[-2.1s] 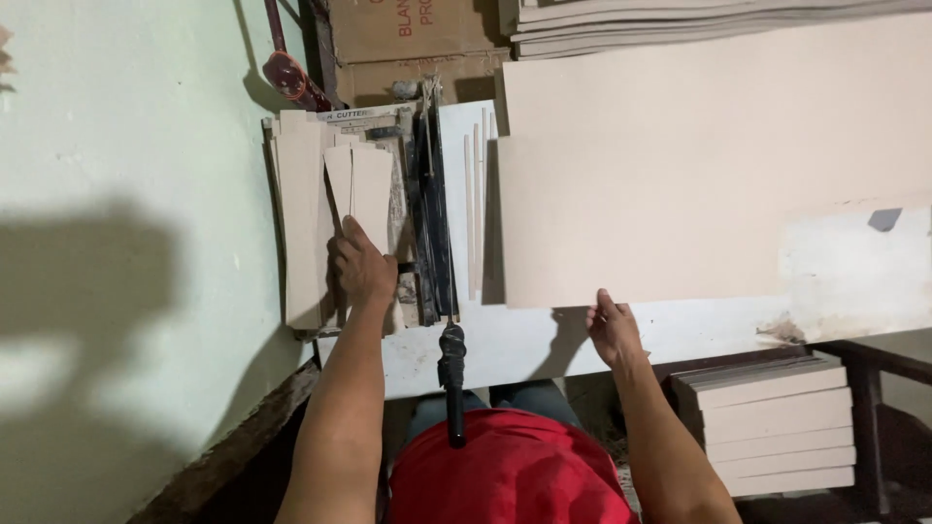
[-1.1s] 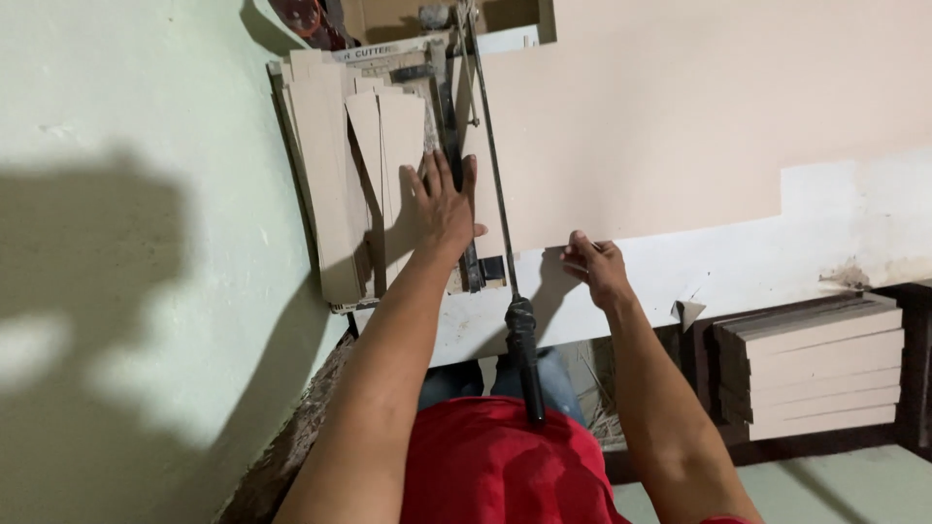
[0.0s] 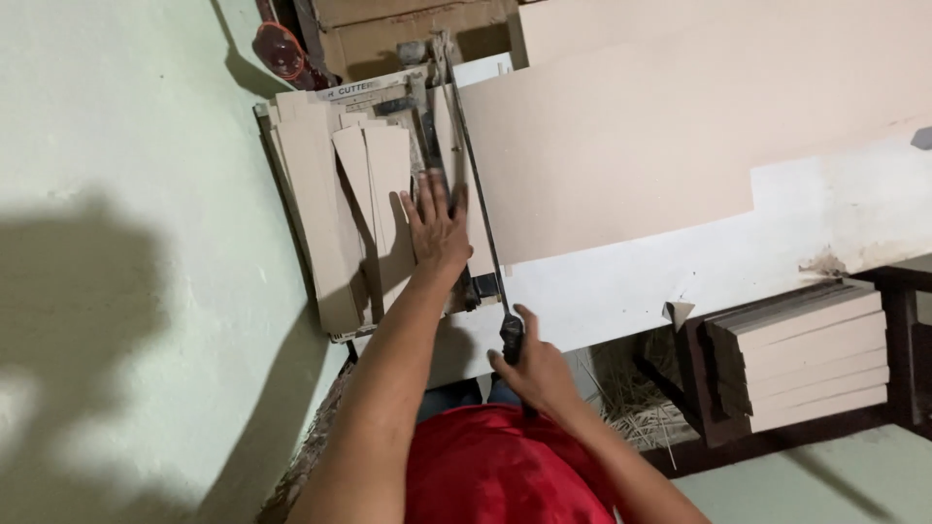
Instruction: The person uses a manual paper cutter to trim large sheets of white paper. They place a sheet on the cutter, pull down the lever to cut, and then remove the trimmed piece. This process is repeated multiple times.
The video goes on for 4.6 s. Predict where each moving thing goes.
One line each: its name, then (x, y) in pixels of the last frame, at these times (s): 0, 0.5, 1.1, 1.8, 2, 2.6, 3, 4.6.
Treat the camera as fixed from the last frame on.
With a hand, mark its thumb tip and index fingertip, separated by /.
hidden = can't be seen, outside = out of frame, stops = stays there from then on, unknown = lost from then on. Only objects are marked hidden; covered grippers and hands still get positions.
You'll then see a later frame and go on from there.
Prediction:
paper cutter blade lever with black handle: (488, 233) (492, 249) (492, 249) (475, 210) (477, 199) (489, 248) stops
beige paper sheet: (609, 153) (610, 152) (591, 155) (590, 152) (590, 152) (597, 155) (586, 156) (586, 152)
narrow beige paper strip: (460, 175) (401, 216) (388, 210) (388, 210) (388, 210) hidden hidden hidden
narrow beige paper strip: hidden hidden hidden (456, 174) (459, 165) (407, 210) (396, 203) hidden
left hand: (467, 244)/(462, 189) (442, 306)/(440, 302) (475, 249)/(452, 187) (467, 251)/(450, 183) (470, 250)/(454, 181) (446, 302)/(437, 308) (474, 251)/(460, 196) (449, 286)/(443, 299)
right hand: (495, 354)/(515, 309) (600, 232)/(613, 247) (564, 241)/(561, 254) (495, 337)/(509, 304) (498, 333)/(511, 298) (602, 227)/(609, 246) (572, 241)/(568, 248) (591, 230)/(610, 242)

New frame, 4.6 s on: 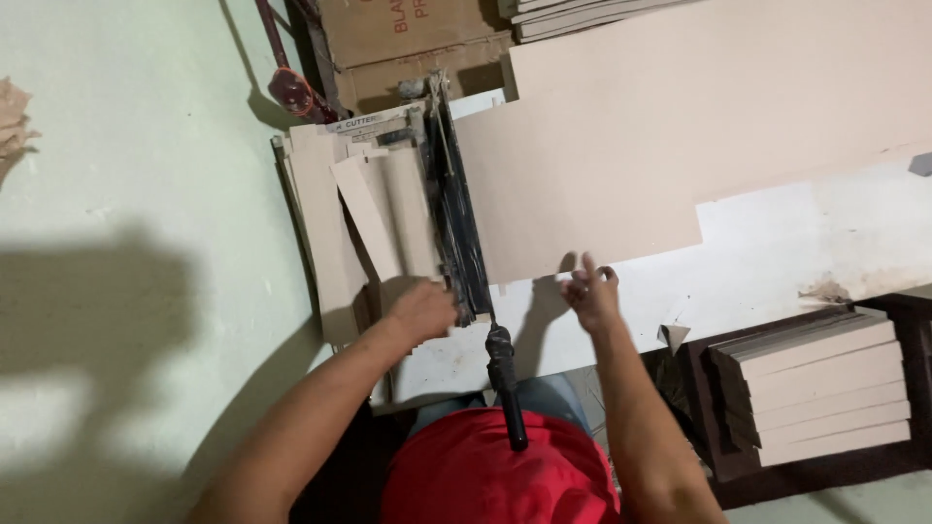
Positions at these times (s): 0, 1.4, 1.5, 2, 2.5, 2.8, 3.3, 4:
paper cutter blade lever with black handle: (481, 271) (480, 228) (476, 222) (482, 248) (484, 267) stops
beige paper sheet: (577, 183) (562, 182) (562, 182) (562, 182) (572, 187) (552, 204) (549, 188) (549, 188)
narrow beige paper strip: (415, 233) (397, 227) (397, 227) (397, 227) hidden hidden hidden hidden
narrow beige paper strip: hidden (459, 198) (457, 192) (466, 206) (408, 237) (399, 231) stops
left hand: (446, 307)/(440, 319) (469, 274)/(454, 213) (469, 274)/(453, 214) (478, 265)/(458, 210) (429, 291)/(428, 296) (450, 283)/(447, 267) (487, 269)/(448, 211) (476, 257)/(471, 245)
right hand: (583, 257)/(604, 268) (491, 350)/(509, 320) (493, 357)/(507, 325) (488, 362)/(504, 325) (587, 260)/(602, 268) (564, 279)/(570, 289) (503, 316)/(519, 294) (508, 357)/(518, 313)

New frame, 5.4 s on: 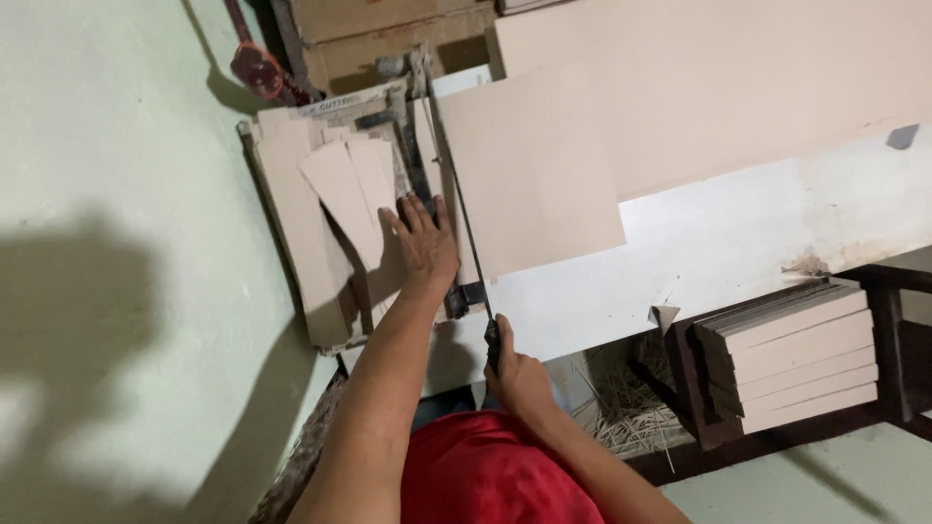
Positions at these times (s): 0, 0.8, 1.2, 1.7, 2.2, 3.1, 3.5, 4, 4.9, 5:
paper cutter blade lever with black handle: (469, 233) (474, 259) (474, 259) (474, 259) (465, 213) (473, 258) (473, 258) (467, 245) (474, 260) (474, 258)
beige paper sheet: (530, 170) (529, 174) (508, 187) (512, 172) (512, 172) (520, 175) (495, 184) (502, 178) stops
narrow beige paper strip: (446, 189) (419, 215) (378, 231) (376, 218) (376, 218) hidden hidden hidden hidden hidden
narrow beige paper strip: hidden hidden hidden hidden (441, 183) (379, 228) stops
left hand: (461, 265)/(438, 199) (427, 294)/(421, 309) (418, 309)/(419, 311) (458, 252)/(429, 198) (452, 259)/(435, 192) (425, 317)/(421, 310) (456, 254)/(442, 211) (465, 276)/(428, 203) (458, 271)/(459, 254) (455, 278)/(450, 274)
right hand: (490, 364)/(501, 315) (569, 246)/(584, 257) (543, 265)/(545, 274) (517, 277)/(516, 288) (493, 354)/(503, 307) (565, 241)/(563, 255) (535, 256)/(533, 269) (458, 378)/(496, 309) (503, 342)/(507, 317) (530, 286)/(537, 284)

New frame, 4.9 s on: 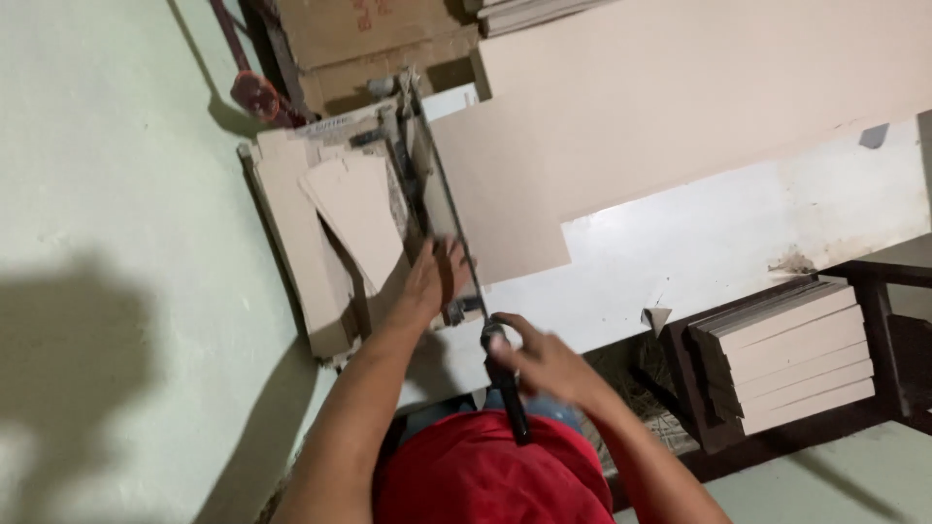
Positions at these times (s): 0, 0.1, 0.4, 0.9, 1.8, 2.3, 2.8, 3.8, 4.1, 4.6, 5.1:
paper cutter blade lever with black handle: (469, 265) (469, 264) (469, 264) (469, 264) (460, 226) (469, 265) stops
beige paper sheet: (498, 189) (498, 189) (502, 191) (476, 198) (487, 193) (486, 194) (465, 202) (479, 202) (478, 196) stops
narrow beige paper strip: (438, 208) (436, 216) (380, 236) (374, 229) (374, 229) hidden hidden hidden hidden hidden hidden
narrow beige paper strip: hidden hidden hidden hidden (440, 204) (410, 234) (377, 231) (377, 231) (377, 231) hidden hidden
narrow beige paper strip: hidden hidden hidden hidden hidden hidden hidden (438, 210) (434, 219) (376, 237) (370, 224)
left hand: (454, 278)/(455, 261) (452, 284)/(447, 281) (422, 301)/(422, 298) (458, 271)/(433, 211) (451, 277)/(435, 208) (447, 299)/(437, 309) (448, 258)/(430, 216) (426, 263)/(440, 216) (443, 257)/(446, 264) (422, 301)/(417, 281) (430, 278)/(434, 252)
right hand: (497, 341)/(501, 318) (523, 288)/(531, 287) (567, 251)/(568, 223) (542, 261)/(541, 235) (483, 358)/(491, 314) (526, 255)/(541, 222) (518, 269)/(517, 238) (475, 371)/(504, 312) (499, 281)/(509, 279) (480, 267)/(520, 232) (475, 264)/(514, 221)

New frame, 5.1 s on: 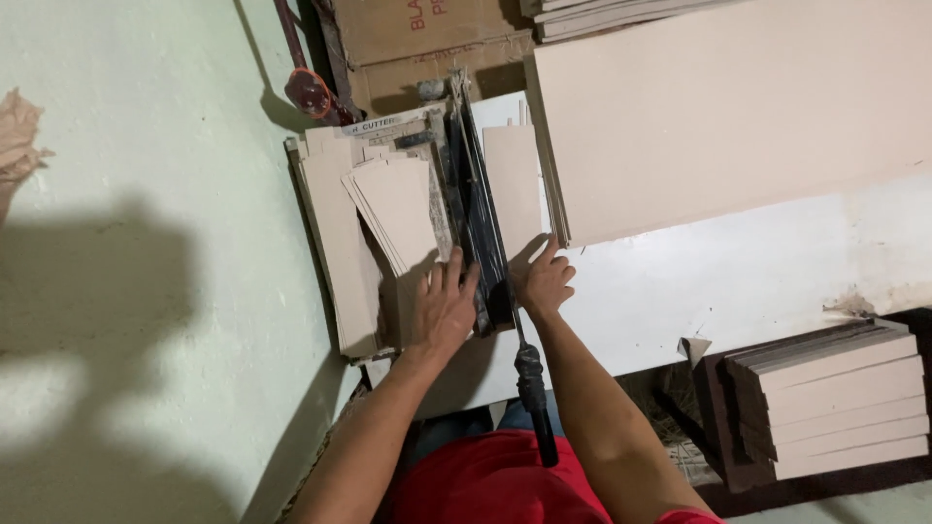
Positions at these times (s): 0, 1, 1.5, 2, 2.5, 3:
paper cutter blade lever with black handle: (510, 282) (510, 282) (510, 282) (510, 282) (510, 282) (499, 240)
beige paper sheet: (517, 204) (516, 208) (602, 168) (493, 226) (494, 211) (508, 216)
left hand: (467, 293)/(474, 266) (467, 318)/(469, 291) (462, 318)/(457, 289) (481, 286)/(471, 242) (485, 284)/(470, 224) (489, 285)/(472, 222)
right hand: (510, 278)/(554, 237) (538, 251)/(538, 242) (624, 231)/(623, 213) (527, 259)/(528, 241) (529, 253)/(527, 233) (511, 370)/(524, 331)

